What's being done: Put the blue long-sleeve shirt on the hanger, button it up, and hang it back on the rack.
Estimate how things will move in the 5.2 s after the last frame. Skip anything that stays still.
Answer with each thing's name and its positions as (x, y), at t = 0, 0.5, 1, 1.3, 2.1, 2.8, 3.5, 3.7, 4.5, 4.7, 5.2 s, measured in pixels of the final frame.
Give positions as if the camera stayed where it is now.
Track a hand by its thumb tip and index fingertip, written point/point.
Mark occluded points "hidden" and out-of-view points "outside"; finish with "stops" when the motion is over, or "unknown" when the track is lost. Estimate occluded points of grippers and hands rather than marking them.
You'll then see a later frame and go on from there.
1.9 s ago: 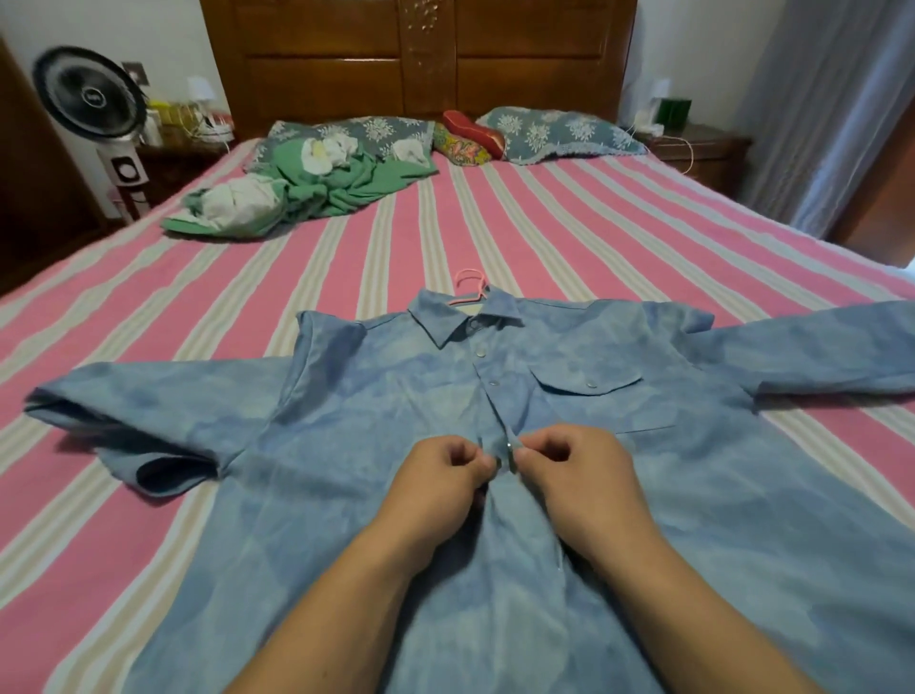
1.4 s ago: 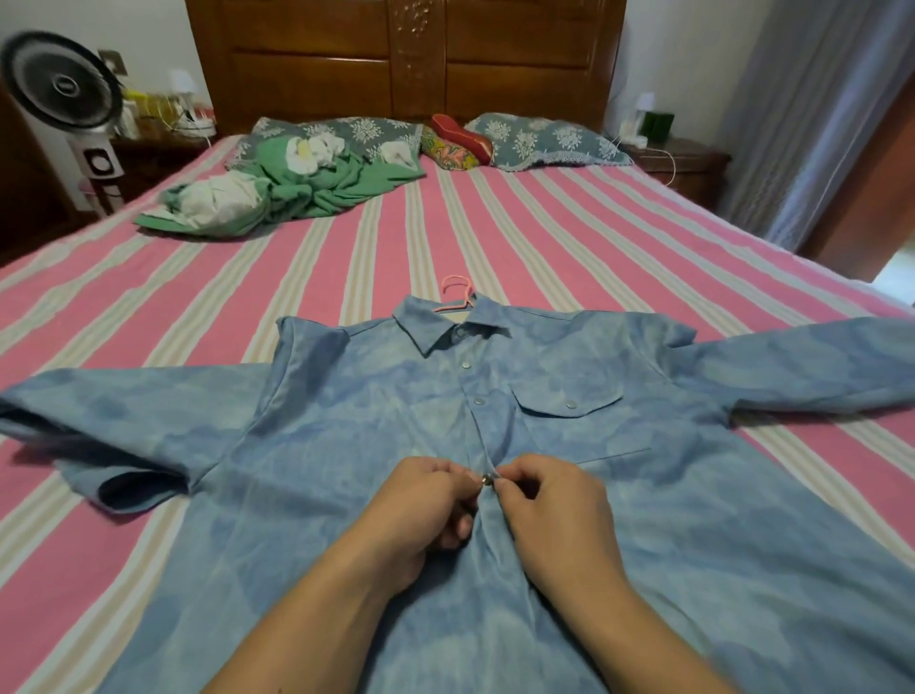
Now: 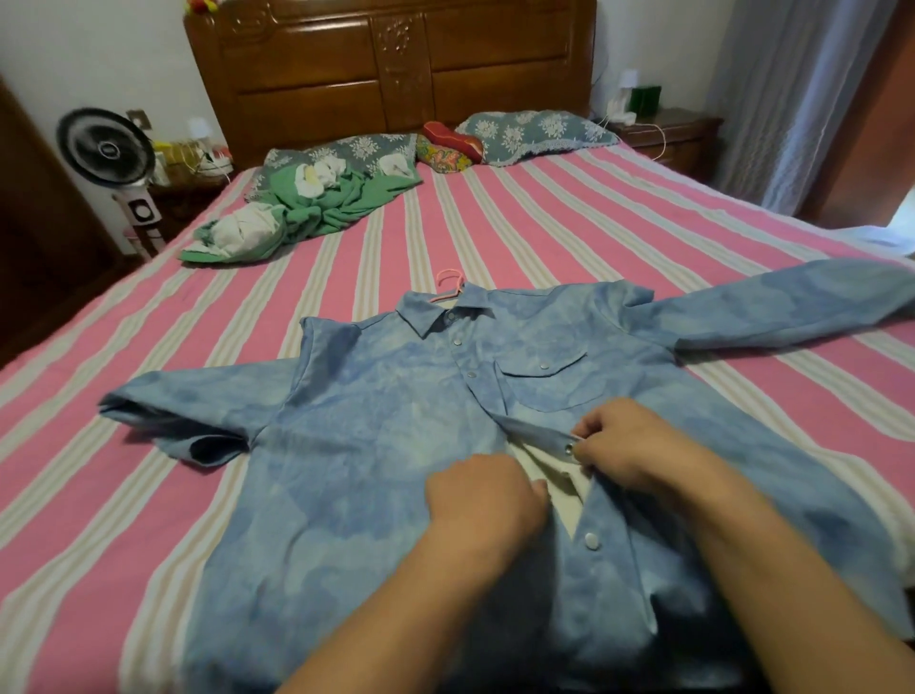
blue long-sleeve shirt: (508, 444) (509, 439) (492, 447) (485, 447) (483, 453) (487, 479) (488, 481) (491, 479) (468, 469) stops
left hand: (534, 473)/(497, 470) (490, 457)/(482, 477) (499, 494)/(499, 505) (491, 490)/(488, 505) (487, 483)/(493, 487) (538, 625)/(531, 606) (510, 550)/(507, 558) (537, 542)/(492, 552) (452, 550)/(473, 545) (491, 570)/(478, 542) (475, 553)/(457, 543)
right hand: (584, 454)/(582, 469) (578, 468)/(570, 472) (510, 497)/(500, 489) (513, 500)/(498, 499) (504, 491)/(490, 499) (632, 572)/(627, 585) (616, 503)/(622, 526) (616, 493)/(620, 516) (530, 530)/(542, 552) (512, 545)/(520, 558) (491, 577)/(474, 568)

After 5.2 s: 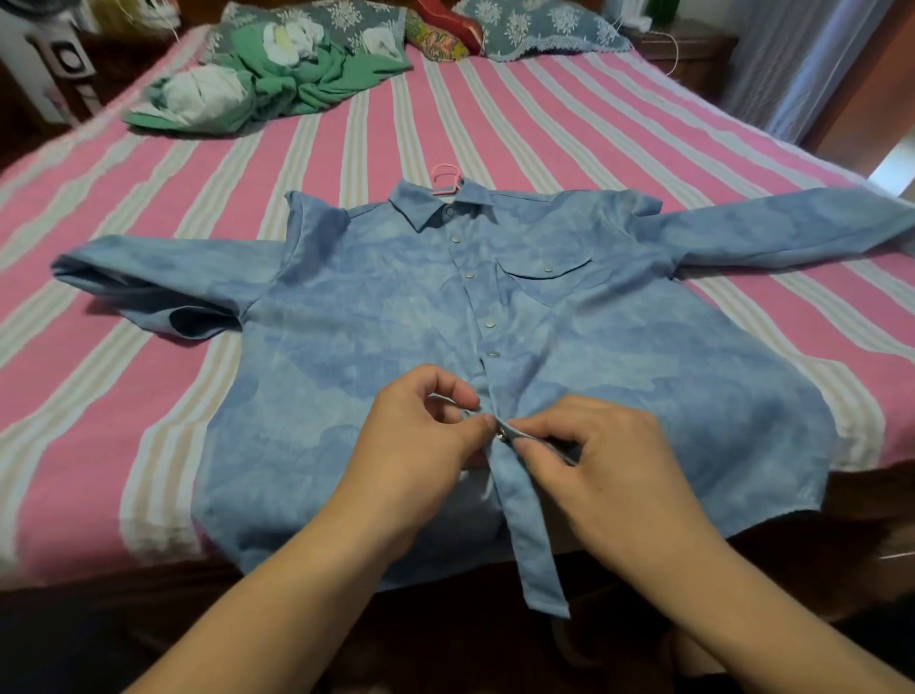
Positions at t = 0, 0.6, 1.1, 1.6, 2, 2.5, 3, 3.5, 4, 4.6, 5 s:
blue long-sleeve shirt: (489, 346) (488, 353) (493, 353) (494, 354) (462, 348) (447, 301) (427, 325) (501, 346) (503, 341) (502, 348) (489, 358)
left hand: (494, 418)/(478, 407) (499, 409)/(484, 409) (524, 443)/(491, 419) (516, 451)/(485, 428) (135, 306)/(133, 305) (180, 277)/(150, 267) outside (484, 181)/(544, 146) (280, 321)/(314, 310) (534, 343)/(502, 342) (478, 345)/(480, 332)
right hand: (514, 435)/(496, 428) (507, 461)/(503, 462) (564, 472)/(501, 446) (563, 454)/(514, 437) (337, 309)/(317, 296) (324, 251)/(309, 226) (397, 301)/(354, 267) (708, 90)/(604, 116) (575, 281)/(591, 243) (518, 292)/(516, 302) (496, 323)/(492, 320)

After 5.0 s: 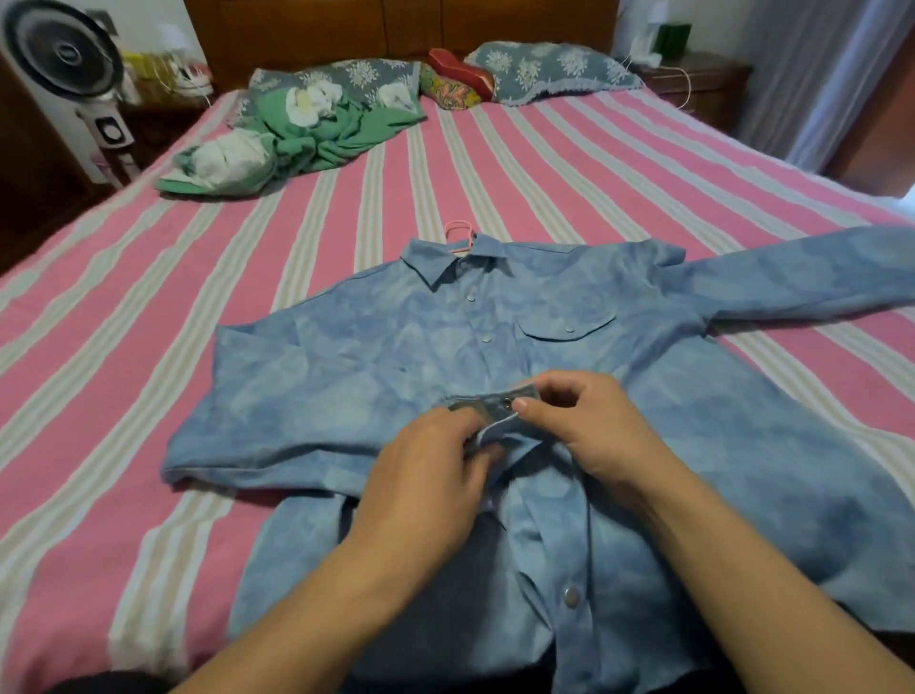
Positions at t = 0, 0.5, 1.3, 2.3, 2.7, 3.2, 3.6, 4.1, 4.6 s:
blue long-sleeve shirt: (508, 436) (506, 429) (505, 423) (517, 443) (519, 438) (517, 438) (520, 450) (500, 448) (467, 431)
left hand: (494, 437)/(496, 421) (435, 466)/(432, 482) (450, 456)/(452, 426) (482, 459)/(487, 446) (503, 436)/(490, 443) (482, 384)/(480, 408) (296, 363)/(298, 354) (293, 372)/(302, 367) (175, 412)/(185, 407)
right hand: (514, 406)/(509, 403) (484, 452)/(482, 460) (512, 479)/(461, 466) (586, 434)/(573, 415) (651, 374)/(650, 352) (775, 236)/(762, 229) (630, 427)/(594, 440) (378, 343)/(409, 331) (398, 511)/(352, 496)

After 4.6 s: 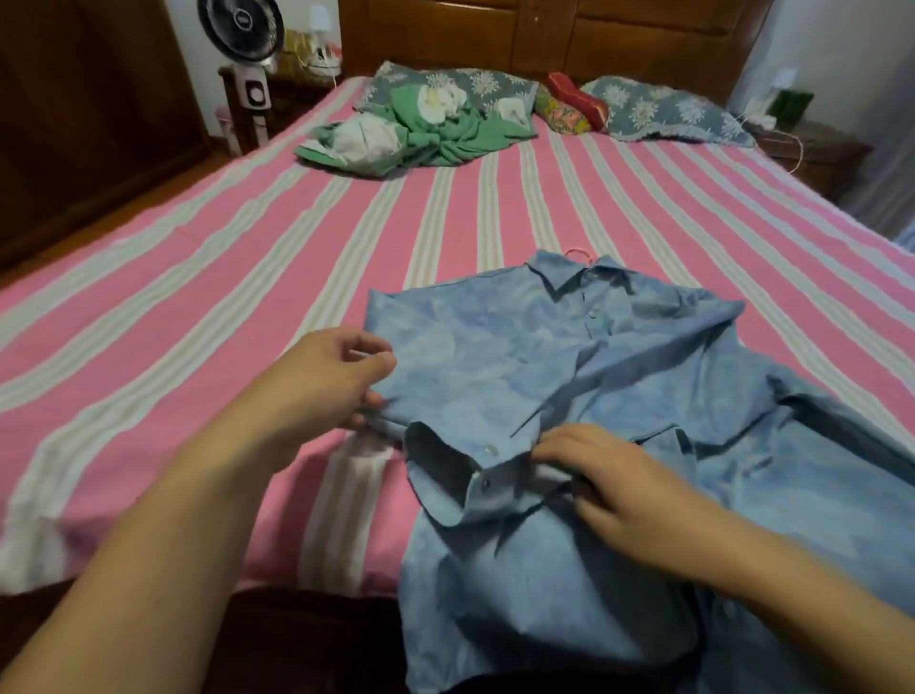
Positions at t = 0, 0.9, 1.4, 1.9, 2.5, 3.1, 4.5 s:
blue long-sleeve shirt: (615, 436) (597, 443) (604, 452) (610, 458) (612, 454) (621, 459) outside
pink plastic hanger: (580, 259) (580, 259) (580, 259) (580, 259) (580, 259) (580, 259) outside
left hand: (394, 357)/(399, 356) (437, 415)/(451, 401) (491, 419)/(481, 437) (491, 426)/(504, 421) (497, 444)/(503, 426) (494, 416)/(486, 410) outside
right hand: (578, 490)/(525, 468) (492, 474)/(468, 471) (532, 414)/(521, 424) (534, 431)/(523, 428) (532, 443)/(501, 396) (518, 418)/(502, 392) outside

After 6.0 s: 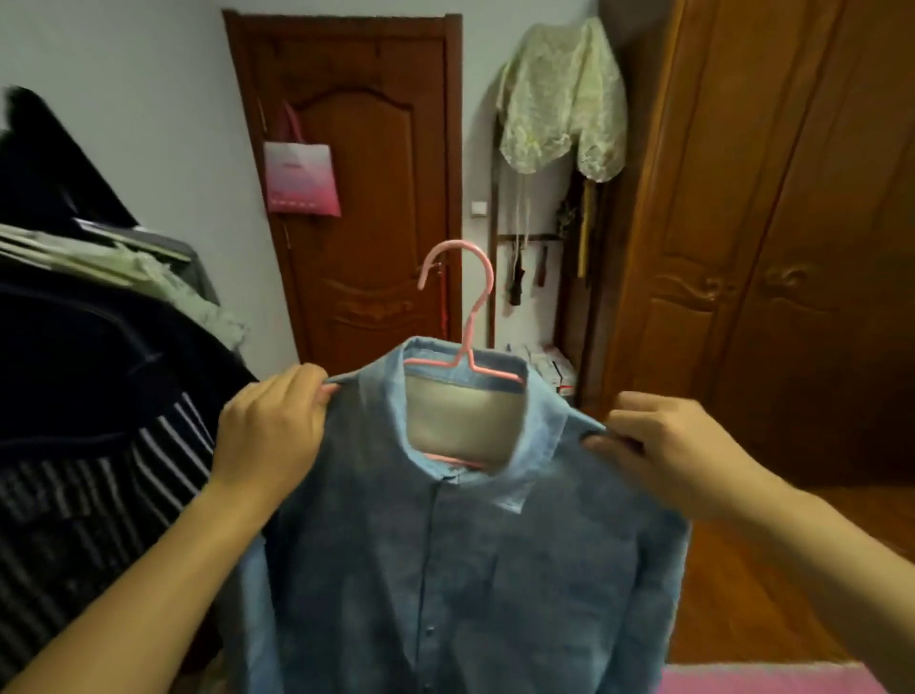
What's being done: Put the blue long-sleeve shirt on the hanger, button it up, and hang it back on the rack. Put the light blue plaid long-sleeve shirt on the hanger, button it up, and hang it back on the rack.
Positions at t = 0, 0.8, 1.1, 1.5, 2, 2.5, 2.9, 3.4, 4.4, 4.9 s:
blue long-sleeve shirt: (457, 580) (71, 561) outside outside outside outside outside outside hidden hidden
pink plastic hanger: (465, 361) outside outside outside outside outside outside hidden hidden hidden
left hand: (320, 377)/(310, 395) outside outside outside outside outside outside outside outside unknown
right hand: (584, 438)/(610, 464) (167, 403)/(202, 417) outside outside outside outside outside outside unknown

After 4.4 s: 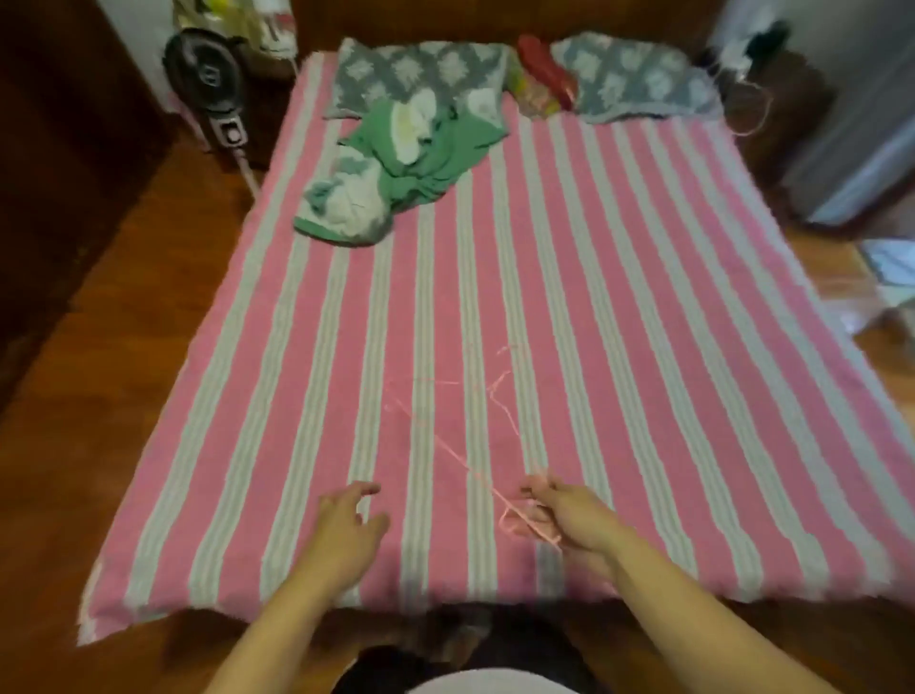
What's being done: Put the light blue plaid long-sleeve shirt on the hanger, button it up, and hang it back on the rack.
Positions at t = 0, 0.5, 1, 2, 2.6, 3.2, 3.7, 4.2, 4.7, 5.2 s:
pink plastic hanger: (479, 436) (762, 422) (728, 379) stops
light blue plaid shirt: hidden outside outside outside outside outside outside outside (861, 261) (581, 382)
left hand: (381, 512)/(382, 484) (632, 414)/(630, 396) outside/(907, 475) outside outside outside outside unknown
right hand: (527, 480)/(515, 495) (839, 488)/(813, 486) outside outside outside outside outside unknown

